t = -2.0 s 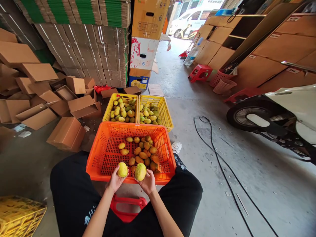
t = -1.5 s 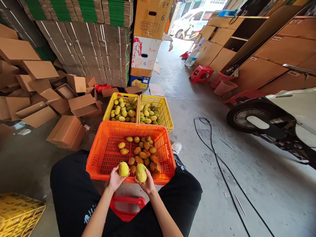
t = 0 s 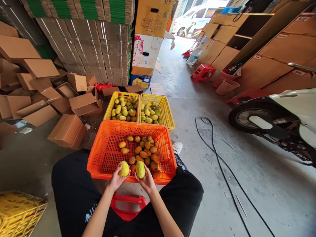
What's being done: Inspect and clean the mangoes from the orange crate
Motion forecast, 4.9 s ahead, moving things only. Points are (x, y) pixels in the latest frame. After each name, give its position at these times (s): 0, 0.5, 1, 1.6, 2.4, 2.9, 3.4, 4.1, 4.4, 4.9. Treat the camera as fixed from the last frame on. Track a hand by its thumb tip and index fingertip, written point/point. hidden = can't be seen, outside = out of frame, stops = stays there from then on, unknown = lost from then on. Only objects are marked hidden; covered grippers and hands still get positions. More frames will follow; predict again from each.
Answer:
small round yellow mango: (124, 169) (124, 169) (132, 157) hidden hidden hidden hidden hidden hidden hidden
wrinkled yellow-green mango: (140, 170) (130, 107) hidden hidden hidden hidden hidden hidden hidden hidden
smooth pale yellow-green mango: hidden hidden hidden hidden hidden (127, 163) (131, 156) (126, 161) (126, 149) (117, 145)
golden yellow oval mango: hidden hidden hidden hidden hidden (146, 152) (146, 156) (142, 151) (140, 149) (158, 150)
left hand: (123, 166)/(124, 163) (123, 166)/(124, 162) (131, 150)/(133, 149) (125, 144)/(123, 145) (124, 159)/(125, 161) (124, 158)/(123, 158) (134, 157)/(129, 153) (131, 158)/(125, 157) (129, 146)/(128, 146) (120, 140)/(120, 140)
right hand: (143, 165)/(142, 164) (133, 124)/(130, 122) (140, 169)/(139, 169) (140, 171)/(141, 169) (129, 160)/(133, 153) (144, 155)/(146, 151) (143, 155)/(143, 152) unknown

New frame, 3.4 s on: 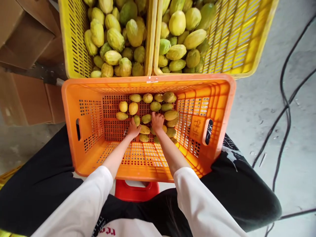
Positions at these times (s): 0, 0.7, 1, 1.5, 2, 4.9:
smooth pale yellow-green mango: (136, 122) (130, 133) (123, 140) (97, 158) (123, 157) (117, 150)
golden yellow oval mango: (157, 120) (152, 132) (148, 142) (193, 183) (154, 163) (157, 149)
left hand: (140, 125)/(134, 118) (135, 132)/(128, 127) (126, 140)/(125, 134) (99, 149)/(100, 148) (123, 148)/(127, 152) (116, 141)/(123, 147)

